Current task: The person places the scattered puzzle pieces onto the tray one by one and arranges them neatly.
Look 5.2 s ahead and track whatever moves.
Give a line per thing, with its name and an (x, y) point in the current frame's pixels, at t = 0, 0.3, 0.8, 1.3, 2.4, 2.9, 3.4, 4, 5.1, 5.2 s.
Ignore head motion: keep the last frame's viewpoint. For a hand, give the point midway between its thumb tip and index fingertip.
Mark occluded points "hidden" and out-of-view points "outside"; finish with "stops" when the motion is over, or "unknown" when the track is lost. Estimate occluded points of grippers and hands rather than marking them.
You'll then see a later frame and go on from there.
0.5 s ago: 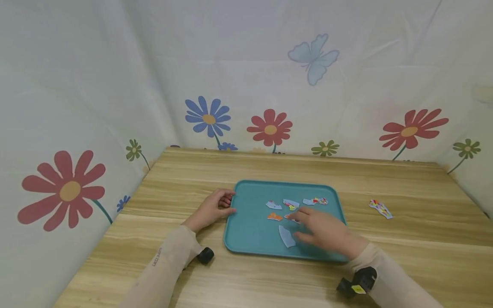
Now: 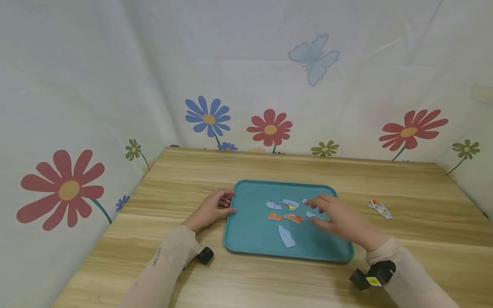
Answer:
multicolored patterned puzzle piece: (380, 209) (380, 209) (380, 209) (380, 209) (377, 205) (377, 205) (377, 204) (377, 205) (363, 209) (360, 209)
right hand: (302, 211) (314, 204) (334, 200) (348, 200) (366, 205) (370, 206) (370, 207) (370, 208) (356, 210) (352, 211)

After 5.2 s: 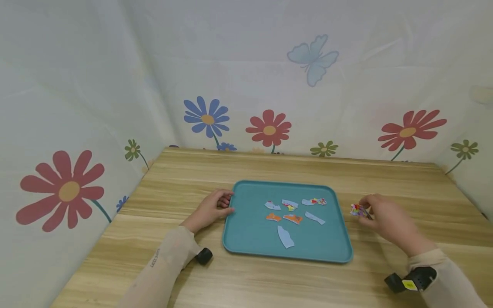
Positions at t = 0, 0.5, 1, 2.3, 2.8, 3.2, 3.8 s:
multicolored patterned puzzle piece: (360, 210) (343, 214) (325, 225) (305, 244) stops
right hand: (352, 211) (337, 215) (319, 225) (302, 241) stops

